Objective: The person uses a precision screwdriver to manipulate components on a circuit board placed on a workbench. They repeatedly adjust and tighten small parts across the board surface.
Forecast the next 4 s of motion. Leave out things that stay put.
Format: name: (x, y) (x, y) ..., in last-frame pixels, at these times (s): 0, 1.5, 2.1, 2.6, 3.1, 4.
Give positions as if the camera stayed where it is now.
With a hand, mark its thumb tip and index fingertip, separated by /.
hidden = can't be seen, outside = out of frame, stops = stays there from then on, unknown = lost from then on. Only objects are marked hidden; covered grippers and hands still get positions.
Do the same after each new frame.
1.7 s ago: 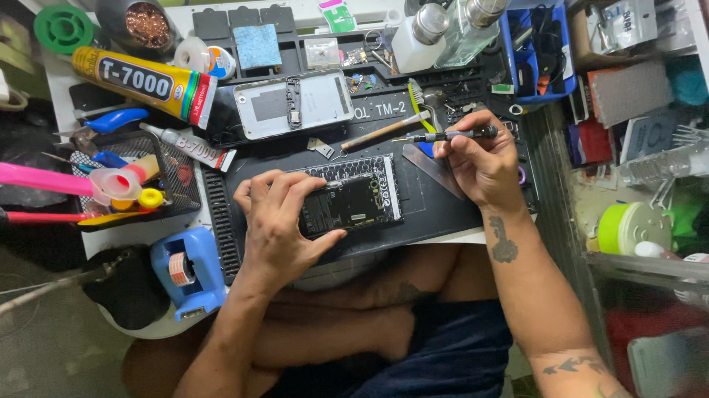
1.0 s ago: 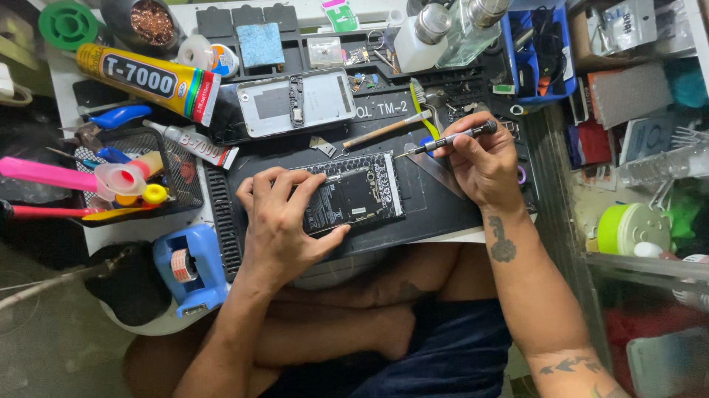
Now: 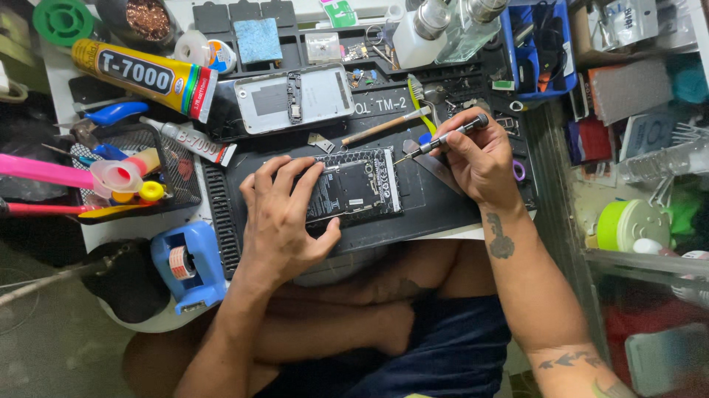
precision screwdriver: (444, 139) (472, 121) (433, 134) (432, 133) (426, 173) (425, 173)
left hand: (335, 221)/(321, 167) (330, 222)/(325, 170) (333, 231)/(330, 178) (330, 230)/(328, 175) stops
right hand: (452, 133)/(452, 128) (482, 115)/(516, 87) (431, 139)/(449, 108) (438, 134)/(460, 100) (430, 171)/(442, 136) (428, 173)/(440, 139)

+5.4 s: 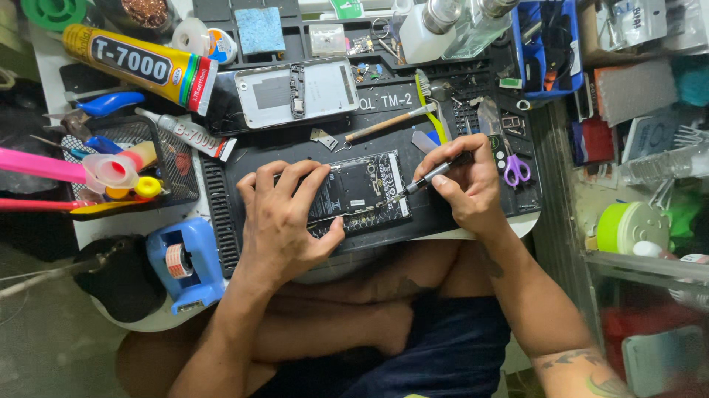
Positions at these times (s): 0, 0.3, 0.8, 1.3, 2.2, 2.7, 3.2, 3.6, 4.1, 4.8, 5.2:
precision screwdriver: (432, 175) (430, 175) (431, 175) (431, 175) (419, 192) (405, 196) (391, 202) hidden hidden (389, 204) (396, 200)
right hand: (436, 174)/(451, 155) (434, 174)/(450, 157) (433, 173)/(449, 158) (433, 175)/(450, 159) (420, 191)/(435, 187) (406, 206)/(418, 189) (390, 212)/(410, 187) (415, 192)/(410, 198) (416, 185)/(399, 185) (390, 207)/(420, 190) (397, 208)/(418, 180)

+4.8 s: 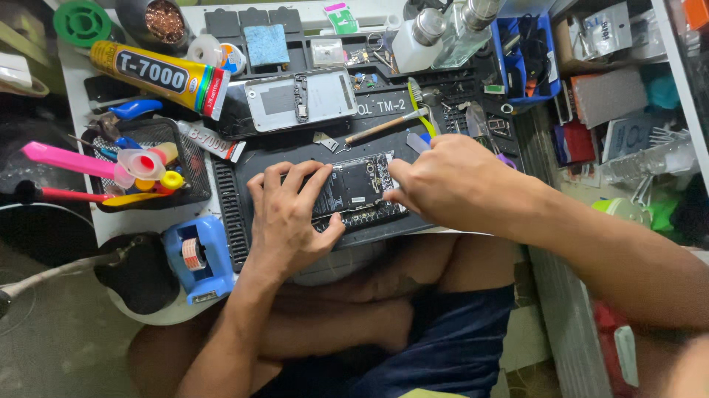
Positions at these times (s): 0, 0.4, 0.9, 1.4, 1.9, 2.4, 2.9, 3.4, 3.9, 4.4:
precision screwdriver: (387, 198) (393, 194) (392, 197) (392, 195) (393, 193) (404, 182) (459, 137) (409, 138) (407, 136) (424, 149)
right hand: (388, 200)/(414, 184) (394, 201)/(412, 175) (415, 190)/(414, 188) (399, 201)/(412, 182) (393, 203)/(417, 183) (390, 195)/(395, 181) (454, 139)/(498, 105) (396, 144)/(422, 109) (394, 143)/(420, 110) (417, 153)/(450, 120)

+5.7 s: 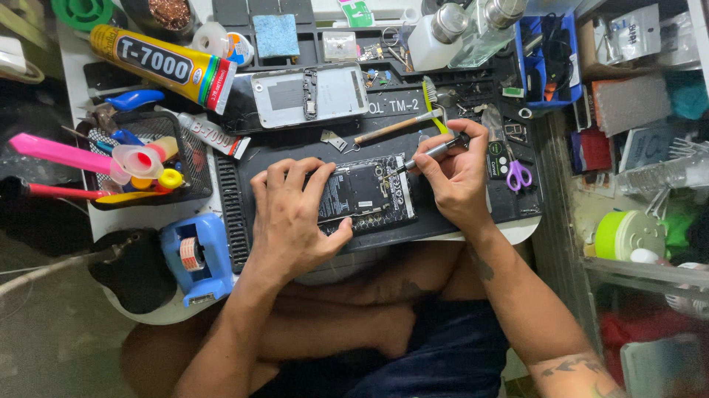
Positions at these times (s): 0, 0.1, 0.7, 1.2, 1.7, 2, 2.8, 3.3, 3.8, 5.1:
precision screwdriver: (434, 153) (434, 152) (432, 155) (435, 154) (445, 158) (453, 150) (475, 140) (486, 146) (474, 141) (448, 163)
small metal bracket: hidden hidden (380, 174) (380, 174) (386, 174) (372, 165) (361, 153) (354, 146) stops
left hand: (350, 223)/(333, 168) (350, 223)/(333, 168) (350, 224)/(332, 169) (352, 220)/(337, 163) (379, 182)/(384, 180) (373, 167)/(371, 161) (376, 140)/(382, 146) (353, 219)/(335, 164) (356, 218)/(342, 166) (355, 218)/(342, 166)
right hand: (421, 157)/(452, 125) (420, 158)/(452, 125) (420, 160)/(452, 130) (428, 157)/(461, 129) (433, 162)/(467, 140) (449, 149)/(485, 135) (470, 133)/(508, 126) (503, 142)/(536, 105) (508, 136)/(500, 124) (451, 160)/(451, 144)

